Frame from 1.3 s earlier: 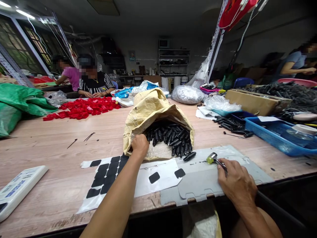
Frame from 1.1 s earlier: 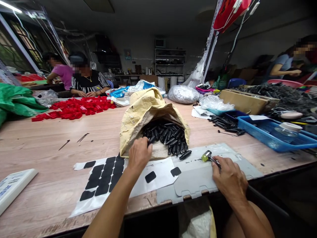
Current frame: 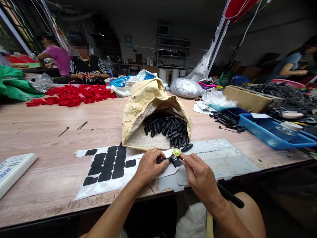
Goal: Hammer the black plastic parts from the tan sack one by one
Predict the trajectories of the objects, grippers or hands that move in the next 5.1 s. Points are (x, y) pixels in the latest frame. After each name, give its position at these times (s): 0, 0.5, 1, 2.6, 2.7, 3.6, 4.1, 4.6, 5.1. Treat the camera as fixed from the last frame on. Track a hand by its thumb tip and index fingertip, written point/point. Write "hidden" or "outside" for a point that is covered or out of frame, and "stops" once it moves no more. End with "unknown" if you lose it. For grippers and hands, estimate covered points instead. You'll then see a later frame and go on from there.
small hammer with yellow-green head: (185, 161) (187, 156) (186, 153) (216, 150) (216, 150) (216, 149) (215, 149) (192, 153) (177, 162)
black plastic part: (187, 147) (187, 147) (187, 147) (187, 147) (187, 147) (163, 152) (169, 158) (167, 157) (163, 158)
left hand: (166, 162)/(165, 160) (166, 163)/(167, 161) (166, 165)/(167, 161) (178, 237)/(175, 231) (187, 213)/(186, 209) (166, 147)/(168, 153) (169, 158)/(170, 158) (167, 160)/(169, 157) (165, 162)/(168, 158)
right hand: (186, 161)/(178, 154) (188, 156)/(180, 148) (186, 157)/(179, 149) (214, 150)/(213, 145) (214, 150)/(213, 145) (215, 150)/(213, 145) (215, 149)/(213, 145) (190, 154)/(184, 148) (180, 159)/(173, 154)

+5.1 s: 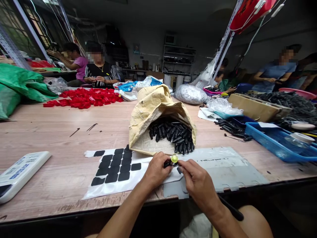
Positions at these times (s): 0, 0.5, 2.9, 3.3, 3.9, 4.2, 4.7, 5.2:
small hammer with yellow-green head: (183, 168) (220, 155) (217, 154) stops
black plastic part: hidden hidden hidden hidden (169, 122) (169, 163) (169, 167) (169, 167)
left hand: (171, 167)/(173, 163) (168, 155)/(167, 165) unknown
right hand: (187, 165)/(179, 159) (219, 154)/(217, 151) (215, 154)/(215, 150) stops

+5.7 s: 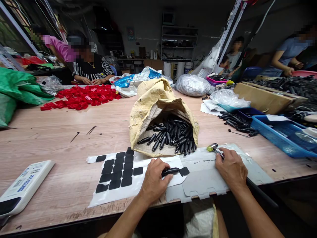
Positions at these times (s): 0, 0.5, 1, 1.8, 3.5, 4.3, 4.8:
small hammer with yellow-green head: (220, 154) (220, 154) (221, 157) (189, 178) (223, 154) stops
black plastic part: (144, 140) (144, 140) (144, 140) (144, 140) (144, 140) (166, 149) (172, 164)
left hand: (169, 175)/(170, 170) (170, 174)/(171, 171) (170, 174)/(171, 171) (172, 174)/(172, 171) (171, 227)/(171, 222) (164, 153)/(165, 146) (172, 167)/(173, 163)
right hand: (219, 153)/(219, 149) (220, 155)/(220, 152) (224, 158)/(224, 156) (195, 184)/(185, 169) (224, 157)/(223, 151) (224, 157)/(223, 151) (225, 157)/(221, 150)

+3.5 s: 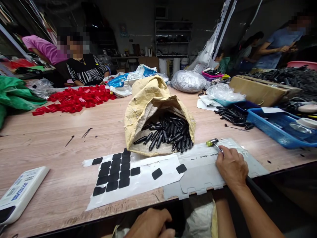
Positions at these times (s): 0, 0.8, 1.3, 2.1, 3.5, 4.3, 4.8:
small hammer with yellow-green head: (220, 149) (220, 150) (221, 149) (186, 164) (219, 146) stops
black plastic part: (140, 139) (163, 148) (169, 162) (170, 163) (169, 221) hidden hidden
black plastic part: (148, 138) (148, 138) (148, 138) (148, 138) (148, 138) (155, 137) (158, 136)
left hand: (170, 224)/(170, 219) (161, 151)/(162, 145) (170, 165)/(171, 161) (169, 166)/(171, 162) (166, 232)/(169, 220) (149, 131)/(150, 129) (158, 140)/(159, 137)
right hand: (222, 152)/(221, 147) (222, 152)/(220, 147) (222, 153)/(218, 146) (190, 171)/(180, 158) (221, 149)/(220, 144) stops

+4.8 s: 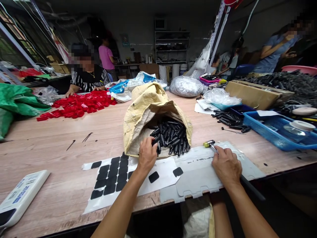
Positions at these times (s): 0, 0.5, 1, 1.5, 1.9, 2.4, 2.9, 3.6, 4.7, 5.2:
small hammer with yellow-green head: (215, 150) (216, 150) (181, 173) (185, 168) (218, 152) (216, 150) (215, 151) (216, 150) (182, 169) (216, 147)
black plastic part: (155, 140) (165, 168) (165, 169) (165, 168) (163, 163) (164, 166) hidden hidden hidden hidden
black plastic part: hidden (146, 154) (146, 154) (146, 154) (146, 154) (146, 154) (146, 154) (164, 160) (166, 165) (167, 163)
left hand: (155, 144)/(156, 141) (166, 170)/(167, 167) (165, 172)/(166, 169) (166, 171)/(167, 168) (161, 161)/(162, 171) (162, 164)/(162, 176) unknown
right hand: (217, 153)/(216, 147) (215, 152)/(212, 145) (187, 176)/(178, 164) (189, 172)/(181, 161) (220, 155)/(217, 148) (219, 155)/(217, 148) (219, 155)/(217, 148) (218, 155)/(216, 148) (185, 175)/(176, 162) (218, 150)/(214, 144)

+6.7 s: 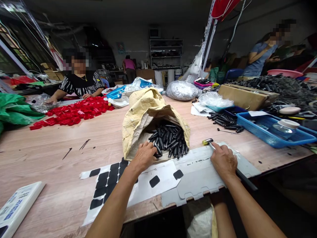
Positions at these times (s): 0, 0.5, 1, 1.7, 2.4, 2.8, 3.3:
small hammer with yellow-green head: (214, 148) (215, 146) (182, 170) (207, 149) (213, 151) stops
black plastic part: (156, 154) (166, 168) (166, 168) (166, 164) (168, 167) hidden hidden
left hand: (155, 157)/(157, 156) (168, 171)/(168, 167) (168, 171)/(169, 169) (167, 166)/(168, 167) (168, 168)/(167, 176) (174, 210)/(175, 203) (157, 153)/(160, 152)
right hand: (216, 149)/(213, 144) (216, 149)/(212, 142) (186, 173)/(178, 162) (210, 154)/(205, 146) (215, 153)/(212, 147) stops

